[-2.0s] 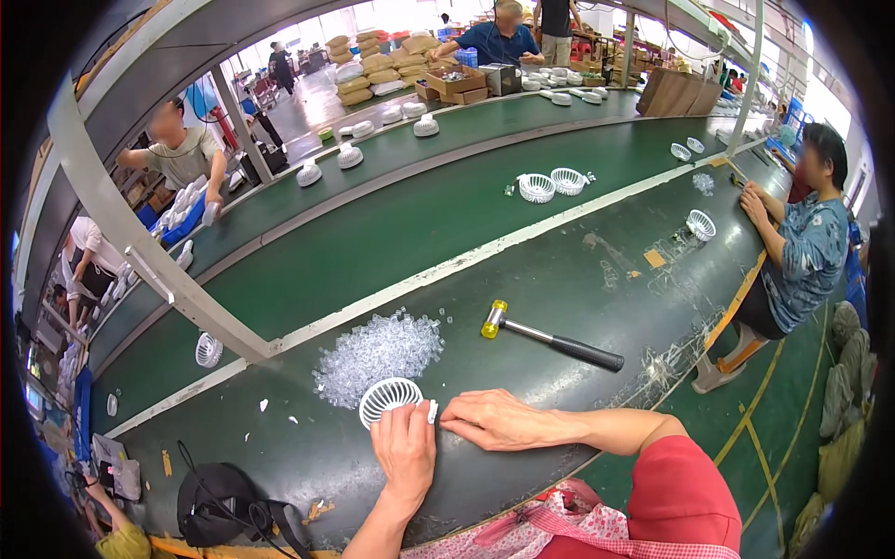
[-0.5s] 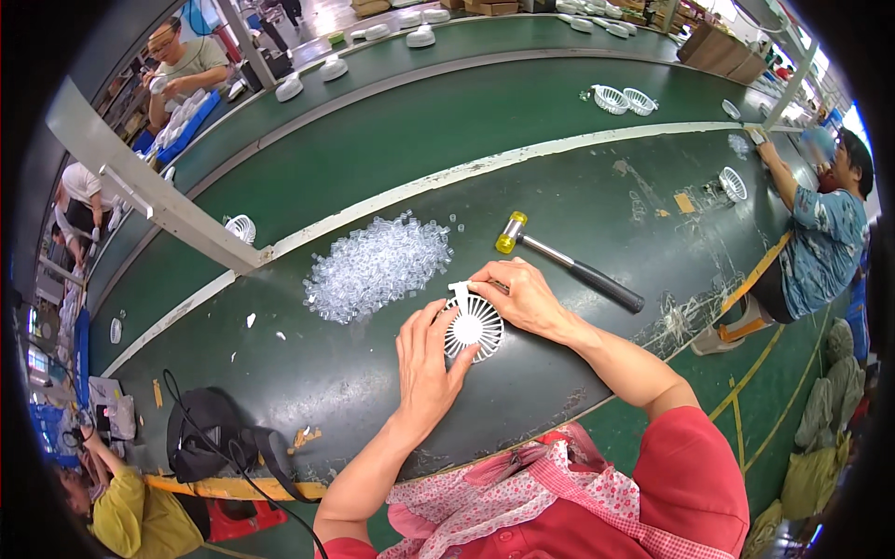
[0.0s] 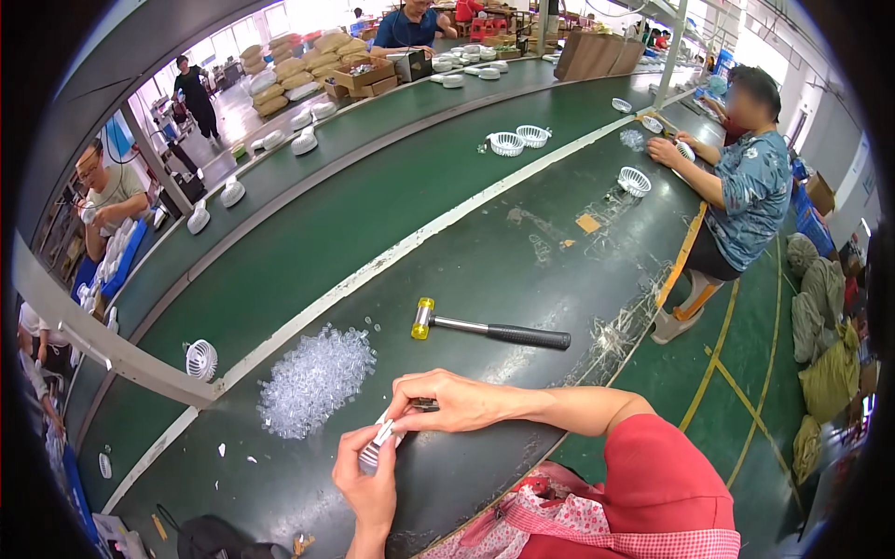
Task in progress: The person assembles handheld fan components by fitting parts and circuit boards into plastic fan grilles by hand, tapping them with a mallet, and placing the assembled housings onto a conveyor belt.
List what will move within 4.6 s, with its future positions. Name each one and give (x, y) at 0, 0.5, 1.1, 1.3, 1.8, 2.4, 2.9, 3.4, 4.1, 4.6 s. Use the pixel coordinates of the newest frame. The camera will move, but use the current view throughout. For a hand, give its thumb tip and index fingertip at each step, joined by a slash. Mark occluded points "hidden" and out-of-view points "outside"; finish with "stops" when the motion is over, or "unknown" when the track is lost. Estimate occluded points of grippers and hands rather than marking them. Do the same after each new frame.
white plastic fan grille with wired circuit board: (376, 450) (406, 450) (404, 411) (402, 415) (403, 416) (401, 415) (410, 424) (409, 442) stops
yellow-headed mallet with black grip: (487, 330) (487, 330) (487, 330) (487, 330) (487, 330) (470, 351) (482, 336) stops
left hand: (389, 439)/(374, 428) (393, 439)/(379, 428) (436, 432)/(420, 413) (435, 435)/(419, 416) (437, 437)/(419, 417) (435, 439)/(420, 418) (362, 404)/(352, 399) (361, 401)/(355, 399) (372, 416)/(372, 404) (387, 417)/(385, 407)
right hand: (400, 430)/(394, 421) (400, 431)/(402, 423) (424, 381)/(423, 375) (422, 382)/(419, 377) (431, 387)/(421, 376) (467, 371)/(450, 349) (439, 379)/(429, 368) (412, 407)/(410, 400) (403, 410)/(397, 399) (408, 400)/(404, 392)

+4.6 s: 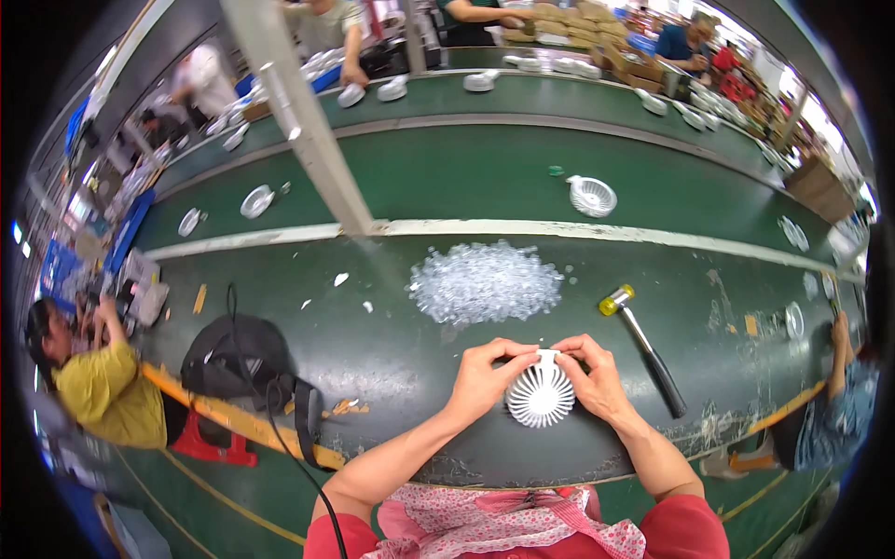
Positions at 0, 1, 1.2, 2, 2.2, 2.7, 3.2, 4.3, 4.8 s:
white plastic fan grille with wired circuit board: (540, 394) (506, 416) (501, 415) (485, 422) (587, 313) (637, 285) stops
left hand: (534, 358)/(537, 349) (554, 355)/(559, 355) (550, 353)/(553, 353) (557, 358)/(558, 354) (537, 351)/(540, 336) (559, 371)/(562, 361) (563, 387)/(565, 384) (374, 547)/(396, 544) (242, 352)/(212, 369)
right hand: (559, 359)/(560, 349) (573, 362)/(574, 353) (573, 359)/(576, 353) (577, 359)/(575, 360) (621, 299)/(618, 295) (611, 255)/(612, 235) (631, 428)/(627, 414) (487, 451)/(459, 423) (300, 446)/(285, 435)

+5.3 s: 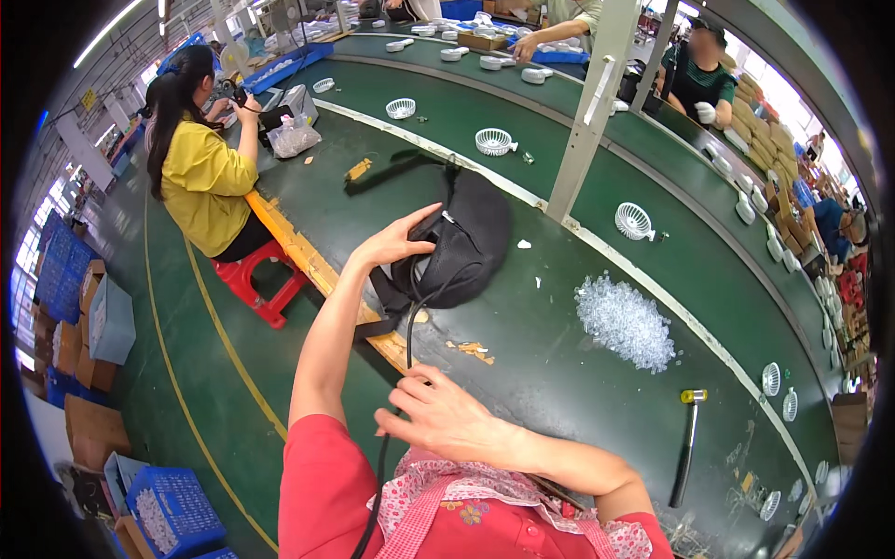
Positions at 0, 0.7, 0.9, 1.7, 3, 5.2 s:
black mesh waist bag: (454, 249) (467, 258) (467, 254) (470, 247) (468, 263) (468, 263)
black cable: (397, 412) (373, 377) (364, 363) (285, 229) (353, 274) (385, 380)
left hand: (431, 248)/(436, 203) (386, 298)/(394, 287) (373, 289)/(389, 281) (270, 235)/(287, 220) (410, 269)/(411, 266) (390, 360)/(396, 332)
right hand: (392, 432)/(386, 414) (439, 405)/(407, 382) (461, 294)/(453, 274) (434, 304)/(431, 291) (435, 305)/(445, 282) (413, 391)/(398, 375)

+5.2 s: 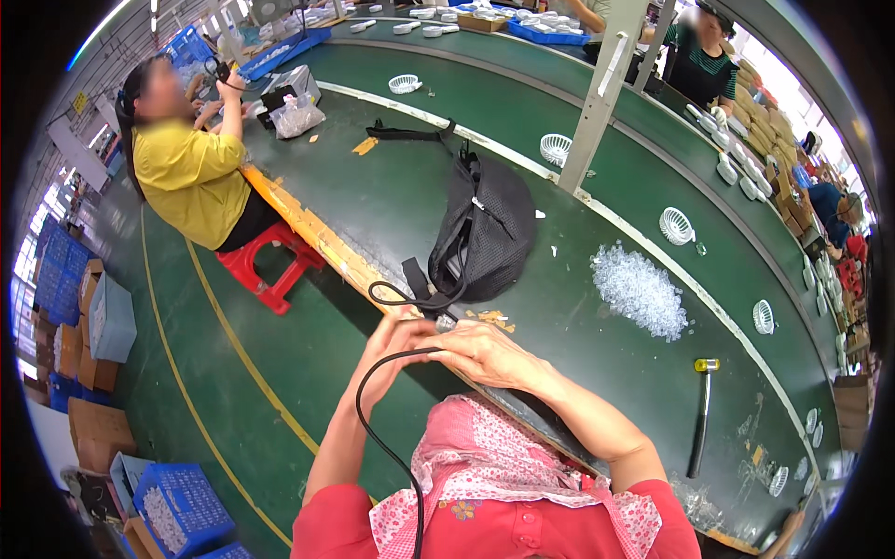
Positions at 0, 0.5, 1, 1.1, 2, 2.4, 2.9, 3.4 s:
black cable: (406, 352) (412, 310) (411, 310) (409, 316) (402, 296) (400, 289) (412, 304) (413, 300)
left hand: (409, 332)/(414, 304) (408, 302)/(405, 302) (407, 301)/(397, 301) (409, 304)/(395, 305) (401, 286)/(386, 283) (394, 282)/(392, 275) (380, 307)/(393, 277) (384, 255)/(382, 258)
right hand: (436, 362)/(420, 346) (466, 307)/(436, 307) (438, 339)/(444, 311) (437, 338)/(441, 309) (429, 299)/(424, 285) (438, 309)/(439, 286) (441, 310)/(437, 295) (440, 306)/(442, 295)

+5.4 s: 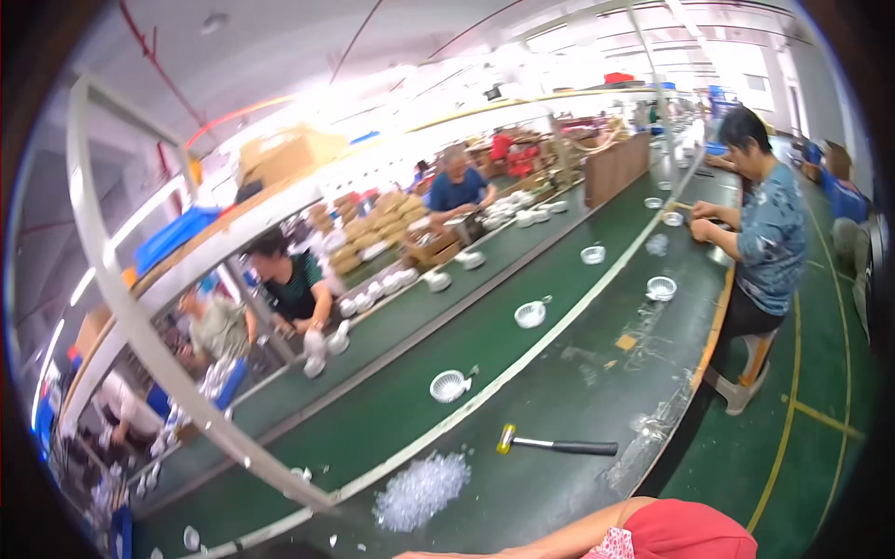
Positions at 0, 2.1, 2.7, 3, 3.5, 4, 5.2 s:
black mesh waist bag: (287, 551) outside outside outside outside stops
white plastic fan grille with wired circuit board: (299, 477) (299, 477) (299, 477) (299, 477) (299, 477) (397, 402) (446, 525)

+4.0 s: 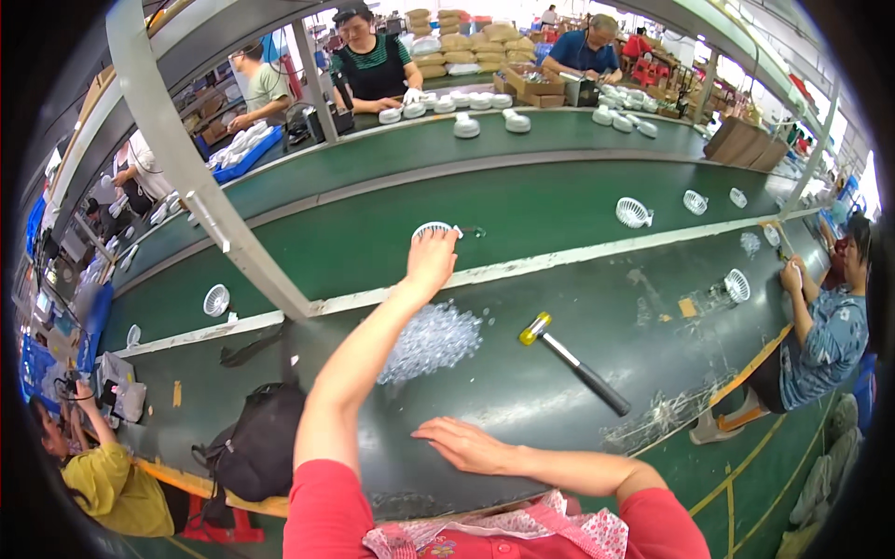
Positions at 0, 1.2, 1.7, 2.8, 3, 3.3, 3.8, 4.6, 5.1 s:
yellow-headed mallet with black grip: (575, 365) (575, 365) (575, 365) (575, 365) (575, 365) (575, 365) (575, 365) (579, 359) (540, 431)
white plastic fan grille with wired circuit board: (435, 236) (445, 425) (429, 411) (461, 444) (476, 457) (491, 428) (486, 430) (482, 432) (483, 437)
left hand: (449, 258)/(451, 239) (498, 433)/(497, 424) (461, 431)/(465, 419) (497, 445)/(486, 441) (493, 423)/(489, 414) (510, 444)/(500, 416) (510, 457)/(501, 419) (491, 461)/(489, 430) (491, 464)/(490, 434)
right hand: (431, 448)/(414, 435) (532, 498)/(518, 491) (489, 429)/(487, 419) (510, 437)/(511, 435) (509, 412)/(513, 411) (511, 385)/(516, 390) (510, 393)/(507, 389) (583, 371)/(588, 350) (549, 439)/(542, 417)

